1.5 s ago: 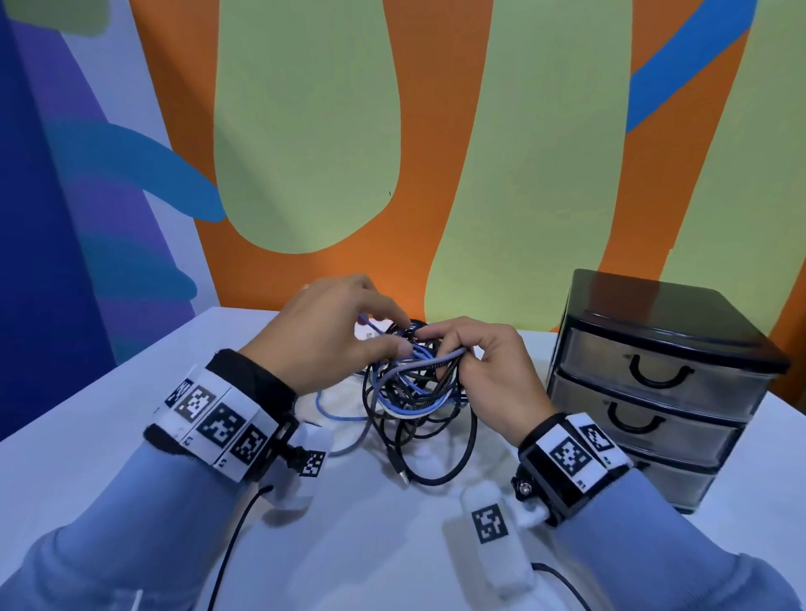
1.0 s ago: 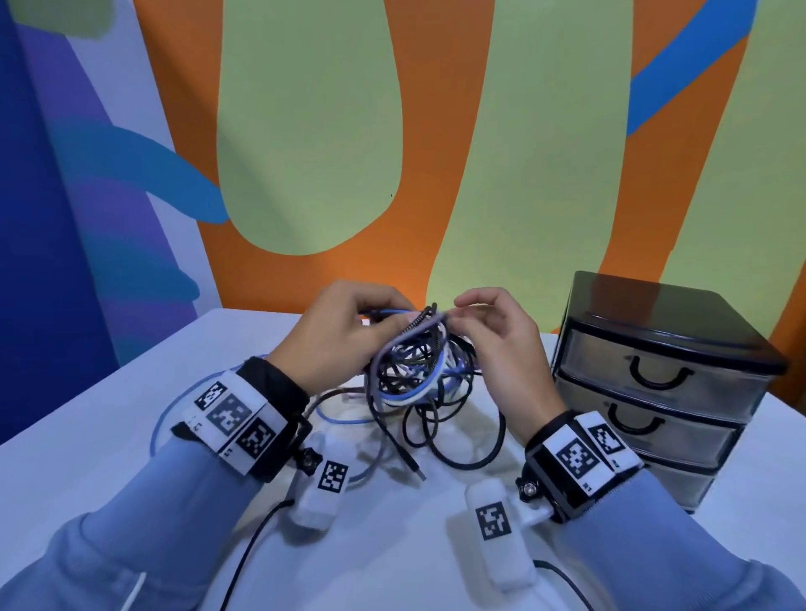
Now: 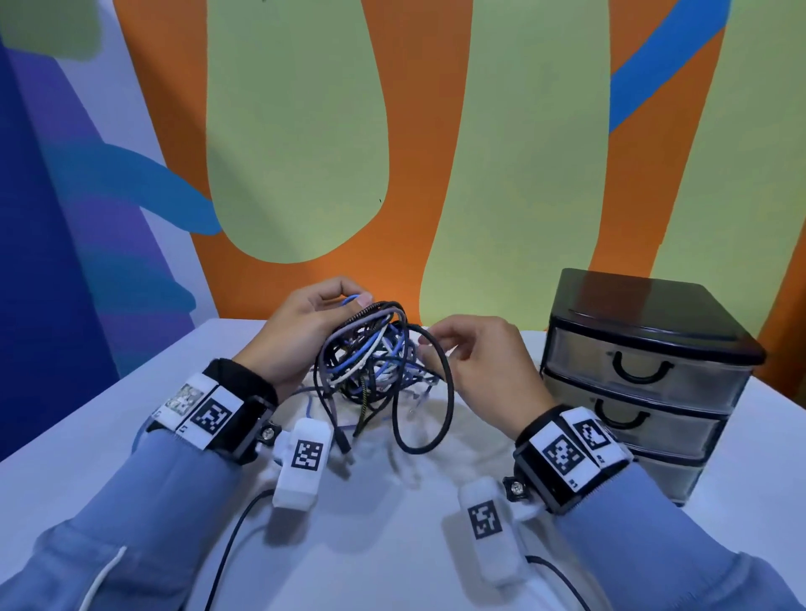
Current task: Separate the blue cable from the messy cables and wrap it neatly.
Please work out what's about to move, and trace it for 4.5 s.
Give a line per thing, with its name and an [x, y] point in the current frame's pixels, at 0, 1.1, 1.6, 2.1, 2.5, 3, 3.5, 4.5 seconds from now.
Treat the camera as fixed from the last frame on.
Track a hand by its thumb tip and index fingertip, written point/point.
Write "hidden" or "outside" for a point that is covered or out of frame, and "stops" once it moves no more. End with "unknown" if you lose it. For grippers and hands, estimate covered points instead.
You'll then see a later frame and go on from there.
tangled bundle of cables: [373, 359] [385, 357] [364, 390] [360, 375] [372, 373] [386, 374] [411, 376] [408, 372]
blue network cable: [359, 349] [355, 337] [395, 318] [388, 308] [382, 296] [387, 289] [383, 401] [377, 397]
left hand: [371, 296]/[372, 309] [363, 313]/[363, 326] [377, 333]/[400, 329] [365, 260]/[372, 295] [352, 254]/[358, 289] [398, 301]/[393, 272] [409, 336]/[402, 339] [393, 305]/[387, 325]
right hand: [419, 348]/[423, 346] [420, 319]/[423, 338] [423, 311]/[420, 326] [400, 361]/[398, 354] [429, 349]/[401, 314] [433, 330]/[426, 268] [409, 346]/[409, 327] [412, 336]/[417, 340]

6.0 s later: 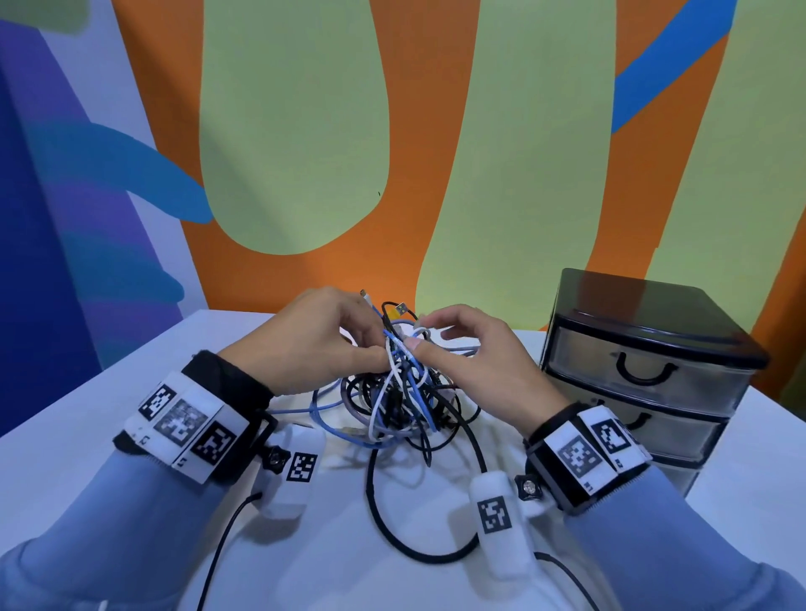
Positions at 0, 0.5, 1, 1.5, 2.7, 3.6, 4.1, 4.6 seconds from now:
tangled bundle of cables: [401, 384] [402, 380] [401, 370] [437, 367] [434, 373] [431, 363] [420, 354] [415, 352]
blue network cable: [365, 422] [358, 409] [352, 390] [324, 334] [417, 340] [318, 355] [177, 367] [125, 394]
left hand: [394, 359]/[380, 368] [385, 334]/[381, 343] [361, 288]/[360, 305] [303, 228]/[307, 249] [387, 398]/[387, 388] [244, 294]/[252, 280] [405, 405]/[399, 396] [386, 337]/[369, 346]
right hand: [412, 338]/[420, 328] [445, 328]/[431, 329] [469, 307]/[457, 289] [476, 321]/[447, 284] [438, 300]/[428, 318] [455, 372]/[417, 330] [418, 377]/[441, 361] [431, 357]/[416, 314]

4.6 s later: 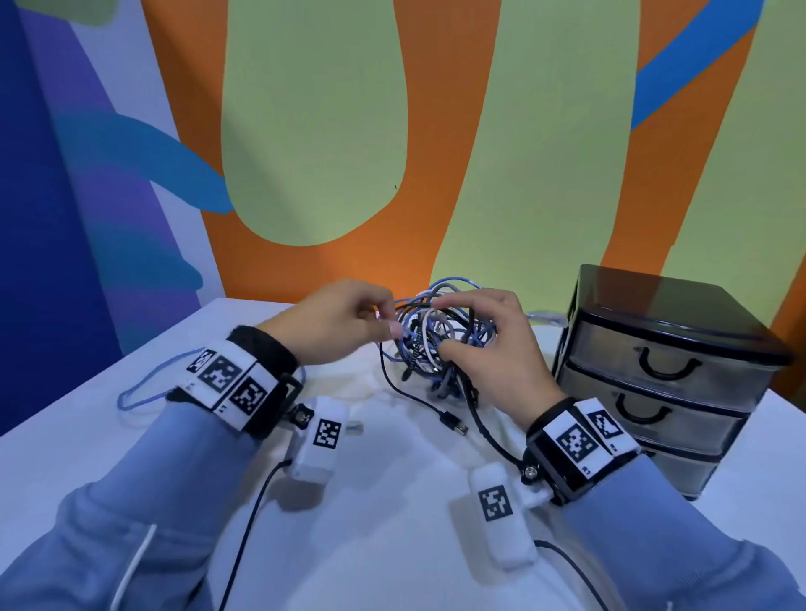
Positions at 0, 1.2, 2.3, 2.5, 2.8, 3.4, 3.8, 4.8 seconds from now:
tangled bundle of cables: [435, 340] [444, 325] [443, 334] stops
blue network cable: [157, 374] [434, 154] [468, 277] [470, 283] [501, 331] [447, 302] [476, 295] [484, 322]
left hand: [402, 327]/[386, 335] [396, 162]/[382, 195] [412, 260]/[411, 266] [419, 265]/[418, 268] [438, 334]/[428, 354] [412, 240]/[391, 269] [451, 330]/[430, 352] [459, 353]/[437, 364]
right hand: [446, 347]/[433, 305] [460, 306]/[448, 300] [481, 279]/[462, 294] [473, 271]/[438, 291] [498, 265]/[460, 256] [446, 290]/[414, 311] [488, 263]/[447, 258] [494, 263]/[458, 260]

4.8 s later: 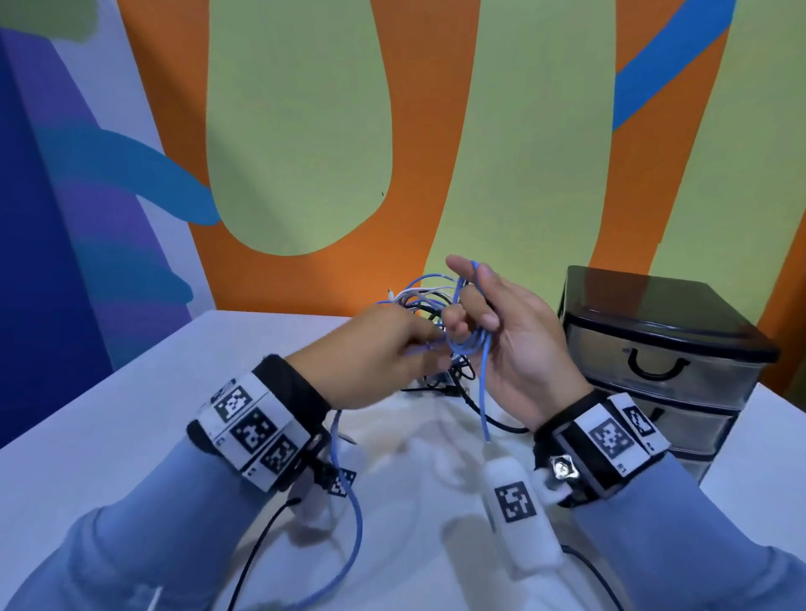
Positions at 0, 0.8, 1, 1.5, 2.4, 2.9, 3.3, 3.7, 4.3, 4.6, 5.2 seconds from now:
blue network cable: [471, 328] [424, 346] [431, 341] [429, 326] [434, 319] [453, 301] [449, 281] [453, 287] [444, 296] [453, 290] [423, 294]
left hand: [447, 359]/[426, 371] [387, 349]/[398, 310] [383, 350]/[404, 320] [379, 293]/[383, 287] [432, 326]/[440, 262] [388, 272]/[390, 264] [392, 290]/[390, 292] [421, 309]/[438, 300] [431, 316]/[431, 317] [417, 277]/[430, 279] [396, 295]/[390, 292]
right hand: [478, 268]/[443, 266] [422, 311]/[461, 345] [441, 292]/[474, 329] [457, 283]/[486, 316] [453, 290]/[432, 313] [486, 283]/[467, 309] [483, 268]/[465, 297] [478, 271]/[465, 307] [468, 284]/[446, 306] [480, 287]/[466, 307] [425, 306]/[410, 309]

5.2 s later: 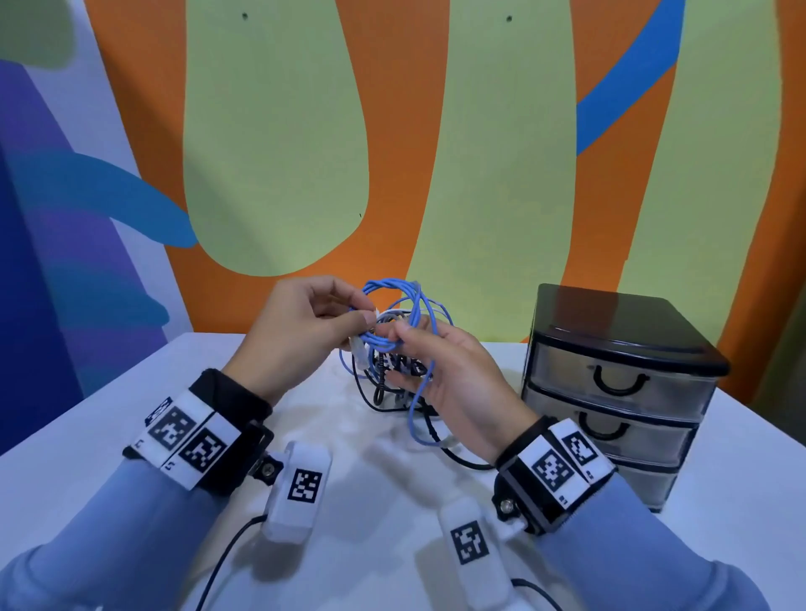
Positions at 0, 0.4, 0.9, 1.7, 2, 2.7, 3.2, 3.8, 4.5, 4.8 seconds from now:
blue network cable: [397, 315] [414, 338] [424, 332] [424, 338] [437, 322] [418, 339] [417, 343] [411, 373] [405, 374] [400, 372]
left hand: [371, 316]/[365, 313] [383, 332]/[394, 331] [395, 313]/[388, 310] [410, 316]/[395, 334] [402, 377]/[384, 391] [344, 309]/[355, 302] [357, 304]/[390, 286] [410, 333]/[409, 349] [401, 340]/[401, 331] [403, 367]/[395, 345]
right hand: [398, 328]/[384, 330] [438, 341]/[405, 292] [451, 294]/[423, 285] [443, 298]/[415, 304] [476, 281]/[447, 277] [453, 298]/[424, 303] [439, 303]/[413, 312] [424, 311]/[398, 327] [406, 325]/[406, 367] [414, 311]/[398, 340]

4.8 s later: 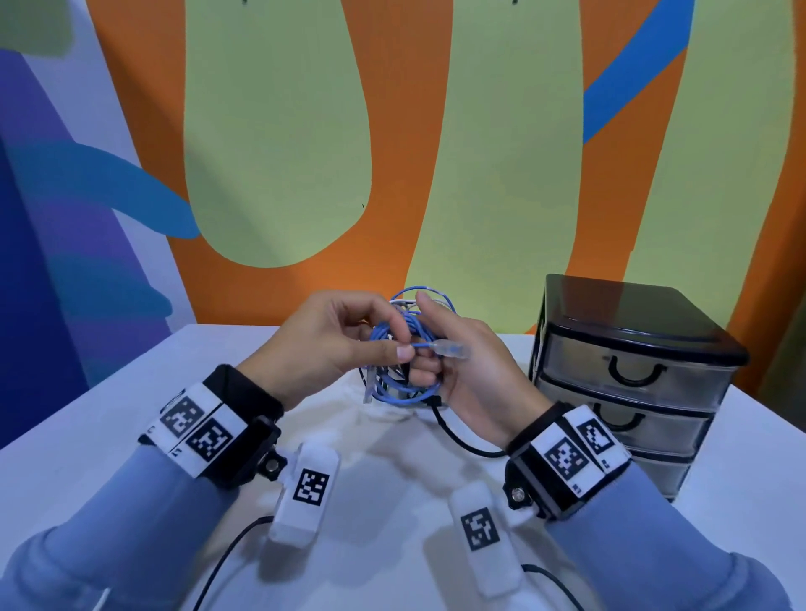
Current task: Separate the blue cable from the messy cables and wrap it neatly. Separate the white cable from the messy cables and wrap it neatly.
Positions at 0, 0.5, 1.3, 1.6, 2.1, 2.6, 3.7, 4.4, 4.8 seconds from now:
blue network cable: [403, 362] [398, 370] [415, 363] [399, 340] [401, 315] [415, 312] [397, 312] [273, 389] [286, 398]
left hand: [406, 356]/[399, 335] [384, 342]/[402, 338] [397, 329]/[405, 349] [369, 315]/[380, 324] [349, 288]/[354, 288] [371, 270]/[373, 280] [382, 300]/[377, 307] [265, 374]/[242, 376] [359, 355]/[355, 340]
right hand: [417, 301]/[402, 330] [401, 323]/[386, 325] [409, 335]/[398, 324] [410, 318]/[402, 312] [435, 293]/[411, 311] [449, 280]/[441, 309] [403, 343]/[418, 291] [405, 373]/[422, 324] [402, 377]/[408, 348]

